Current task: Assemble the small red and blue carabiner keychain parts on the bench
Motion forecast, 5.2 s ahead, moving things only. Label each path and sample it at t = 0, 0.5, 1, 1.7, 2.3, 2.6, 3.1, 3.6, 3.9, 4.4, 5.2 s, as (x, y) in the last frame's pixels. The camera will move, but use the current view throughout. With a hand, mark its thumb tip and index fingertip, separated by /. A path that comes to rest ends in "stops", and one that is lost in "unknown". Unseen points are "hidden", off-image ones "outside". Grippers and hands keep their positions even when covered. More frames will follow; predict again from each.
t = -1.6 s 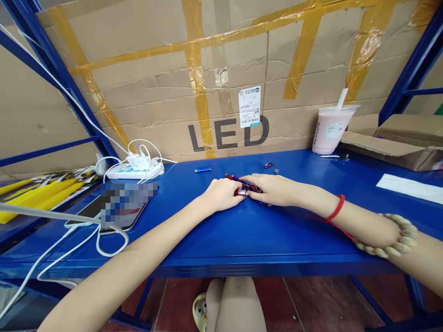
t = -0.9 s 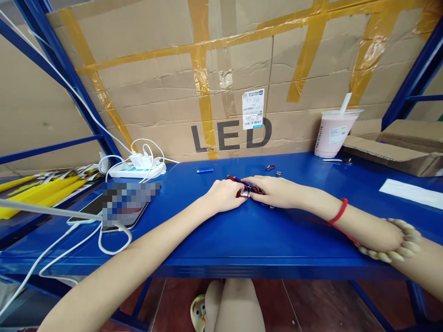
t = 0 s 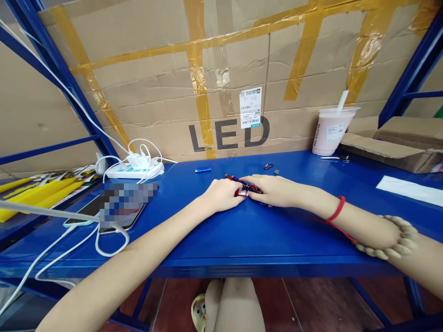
blue mini flashlight keychain: (238, 181) (241, 180) (243, 181) (247, 181) (243, 181) (238, 183) (225, 178) (229, 177) (226, 178) (227, 179) (234, 179)
right hand: (246, 193)/(236, 182) (246, 193)/(237, 183) (246, 193)/(238, 184) (246, 193)/(237, 182) (246, 192)/(235, 184) (243, 191)/(232, 183) (240, 190)/(229, 184) (240, 191)/(233, 187) (241, 190)/(234, 184) (242, 189)/(233, 185) (243, 179)/(236, 177)

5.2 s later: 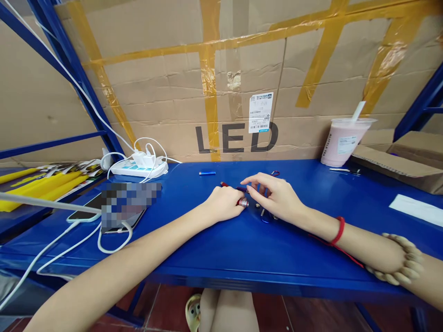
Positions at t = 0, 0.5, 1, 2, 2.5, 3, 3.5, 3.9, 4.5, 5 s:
red mini flashlight body with silver end: (242, 202) (237, 194) (237, 187) (227, 184) (231, 186) (233, 186) (228, 179) (236, 187) (240, 198) (241, 200)
blue mini flashlight keychain: (243, 191) (250, 184) (252, 188) (239, 184) (239, 190) stops
left hand: (243, 201)/(239, 207) (244, 188)/(237, 203) (248, 182)/(247, 187) (231, 184)/(237, 183) (237, 187)/(240, 182) (241, 187)/(236, 186) (238, 177)/(234, 182) (248, 182)/(239, 193) (256, 193)/(238, 207) (254, 192)/(234, 207)
right hand: (249, 188)/(242, 185) (259, 171)/(249, 170) (259, 168)/(250, 168) (254, 185)/(245, 183) (249, 191)/(245, 191) (265, 172)/(259, 170) (263, 180)/(257, 178) (265, 182)/(262, 179) (265, 177)/(265, 179) (273, 164)/(276, 172)

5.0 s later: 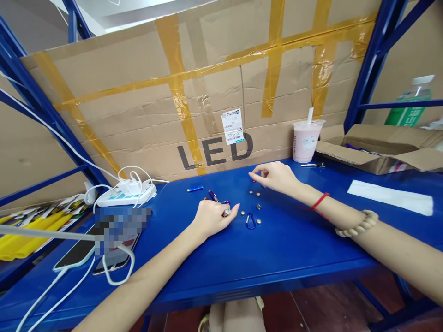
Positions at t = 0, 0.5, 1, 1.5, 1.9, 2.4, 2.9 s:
right hand: (250, 174)/(254, 179) (250, 209)/(256, 207) (242, 211)/(248, 208) (236, 209)/(237, 208) (236, 208)/(236, 208) (236, 212)/(234, 213) (236, 211)/(234, 212)

